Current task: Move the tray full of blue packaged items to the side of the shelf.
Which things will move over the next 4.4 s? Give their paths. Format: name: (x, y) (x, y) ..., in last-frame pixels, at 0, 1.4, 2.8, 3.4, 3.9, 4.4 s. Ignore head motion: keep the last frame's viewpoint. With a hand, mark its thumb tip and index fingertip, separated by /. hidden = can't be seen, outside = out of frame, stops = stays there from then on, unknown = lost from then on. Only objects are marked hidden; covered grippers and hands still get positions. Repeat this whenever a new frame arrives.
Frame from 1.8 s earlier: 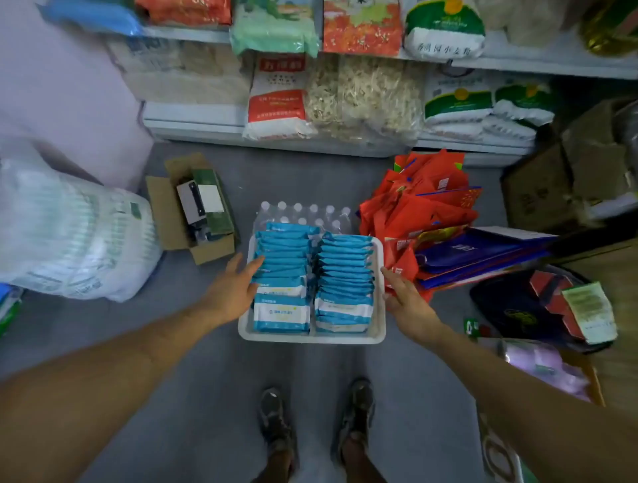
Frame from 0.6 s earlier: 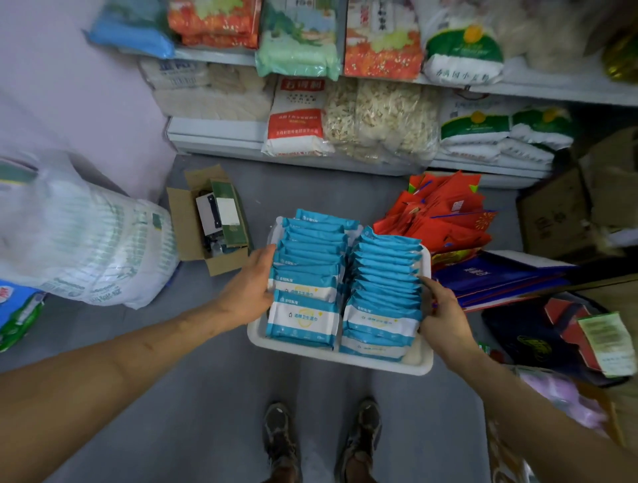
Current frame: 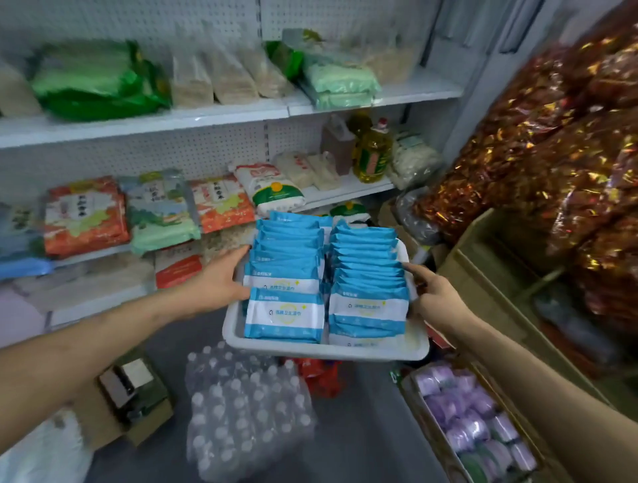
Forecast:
white plastic tray: (326, 297) outside hidden hidden hidden hidden
left hand: (263, 291)/(262, 244) outside unknown

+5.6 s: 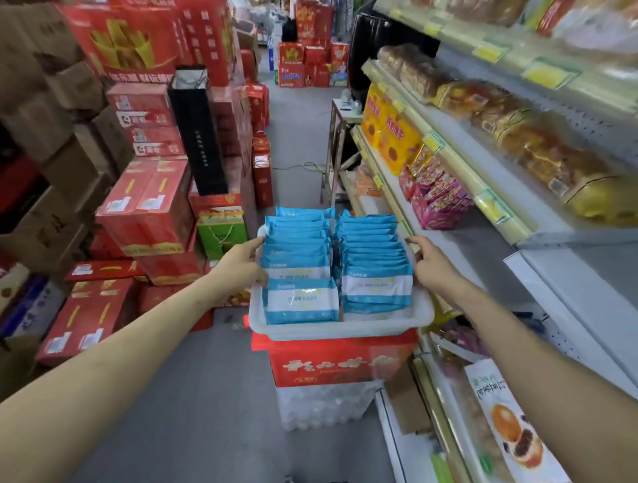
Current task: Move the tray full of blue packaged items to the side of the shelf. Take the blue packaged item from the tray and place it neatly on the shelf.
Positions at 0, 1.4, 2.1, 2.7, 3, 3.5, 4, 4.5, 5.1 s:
white plastic tray: (339, 283) (341, 295) stops
blue and white wipes pack: (377, 286) (377, 286) (384, 305) (390, 304) (395, 297) (612, 215) outside hidden outside
blue and white wipes pack: (301, 300) (301, 300) (319, 316) (310, 320) (313, 300) (470, 169) outside outside outside
left hand: (264, 284)/(265, 237) (278, 294)/(277, 271) (302, 324)/(323, 300) (297, 309)/(322, 312) (298, 285)/(333, 291) (444, 164)/(494, 164) outside outside outside
right hand: (400, 263)/(405, 239) (414, 277)/(407, 260) (393, 304)/(367, 299) (406, 295)/(380, 297) (408, 292)/(382, 292) (627, 234)/(565, 216) outside unknown

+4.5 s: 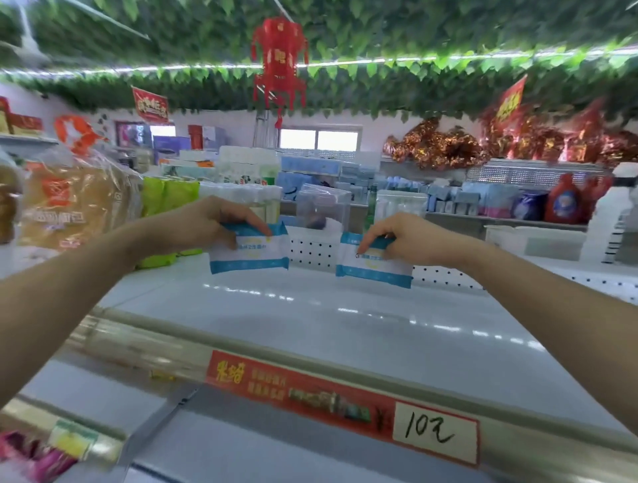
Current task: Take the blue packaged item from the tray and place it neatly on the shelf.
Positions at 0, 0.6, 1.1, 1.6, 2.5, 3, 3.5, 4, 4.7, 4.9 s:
blue and white wipes pack: (375, 261) (354, 258) (352, 258) (353, 257) (374, 263) hidden hidden hidden hidden hidden
blue and white wipes pack: (249, 248) (222, 245) (231, 246) (233, 246) (336, 260) (360, 253) (355, 256) (364, 264) stops
left hand: (231, 245)/(266, 233) (214, 242)/(243, 234) (219, 241)/(249, 233) (217, 241)/(248, 234) (317, 252)/(323, 257) (275, 253)/(286, 256) (238, 267)/(250, 270) (145, 286)/(171, 261) outside unknown
right hand: (385, 251)/(361, 250) (366, 251)/(343, 255) (360, 253)/(338, 256) (364, 250)/(341, 253) (342, 250)/(327, 247) (370, 242)/(354, 246) (359, 251)/(346, 251) (303, 245)/(287, 238) outside outside

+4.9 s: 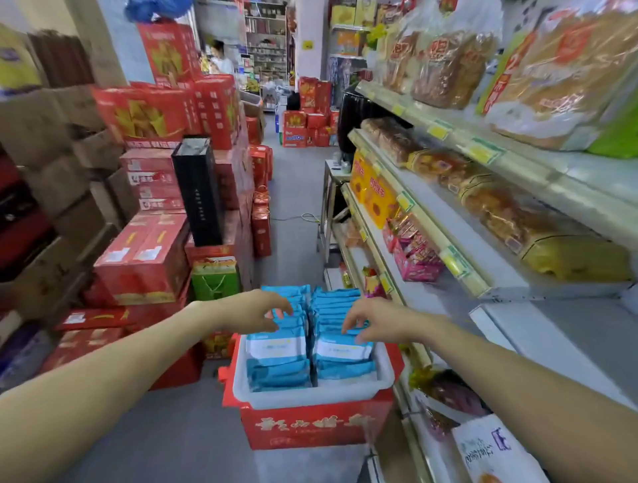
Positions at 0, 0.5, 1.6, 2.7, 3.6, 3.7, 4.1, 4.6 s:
blue and white wipes pack: (344, 349) (340, 349) (342, 343) outside outside outside outside outside
blue and white wipes pack: (276, 347) (277, 348) (272, 337) outside outside outside outside outside
left hand: (274, 327)/(289, 315) (269, 346)/(286, 340) (264, 327)/(285, 333) outside outside outside outside outside
right hand: (357, 340)/(345, 331) (352, 349)/(337, 347) (368, 337)/(342, 342) outside outside outside outside unknown

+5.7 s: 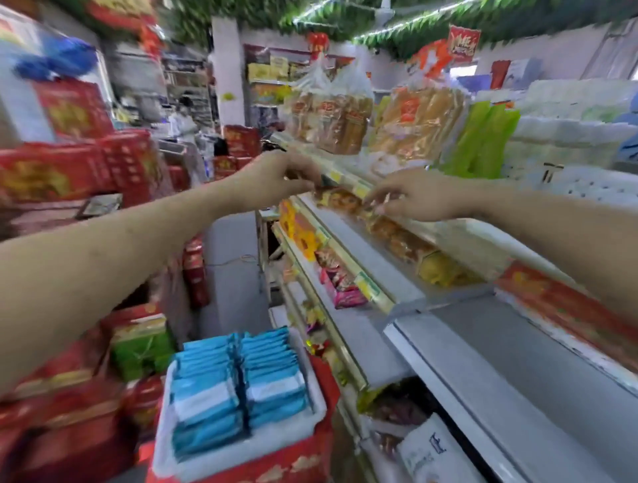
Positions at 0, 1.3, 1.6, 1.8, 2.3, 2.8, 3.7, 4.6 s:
blue and white wipes pack: (275, 388) (275, 388) (272, 394) (271, 384) (297, 299) (457, 153) outside outside
blue and white wipes pack: (204, 401) (204, 401) (205, 410) (207, 409) (215, 309) (327, 168) (622, 186) outside
left hand: (313, 185)/(318, 186) (190, 411)/(207, 404) (195, 412)/(215, 409) (193, 412)/(220, 415) (207, 308)/(237, 303) (317, 173)/(348, 159) (604, 181)/outside outside
right hand: (375, 209)/(365, 205) (290, 396)/(271, 398) (283, 396)/(265, 399) (277, 379)/(263, 386) (303, 299)/(283, 299) (460, 161)/(443, 151) outside outside

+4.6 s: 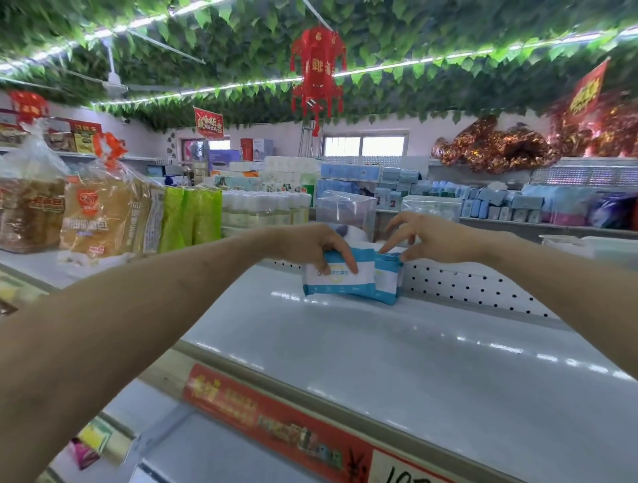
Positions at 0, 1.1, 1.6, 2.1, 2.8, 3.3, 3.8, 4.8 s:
blue and white wipes pack: (339, 273) (355, 280) hidden hidden hidden hidden hidden hidden
blue and white wipes pack: outside outside outside outside outside outside outside (70, 305)
left hand: (331, 272)/(357, 268) (306, 265)/(332, 256) outside/(33, 306) outside outside outside outside outside
right hand: (401, 259)/(383, 254) (413, 265)/(393, 257) (107, 308)/(102, 298) outside outside outside outside (88, 293)/(33, 289)

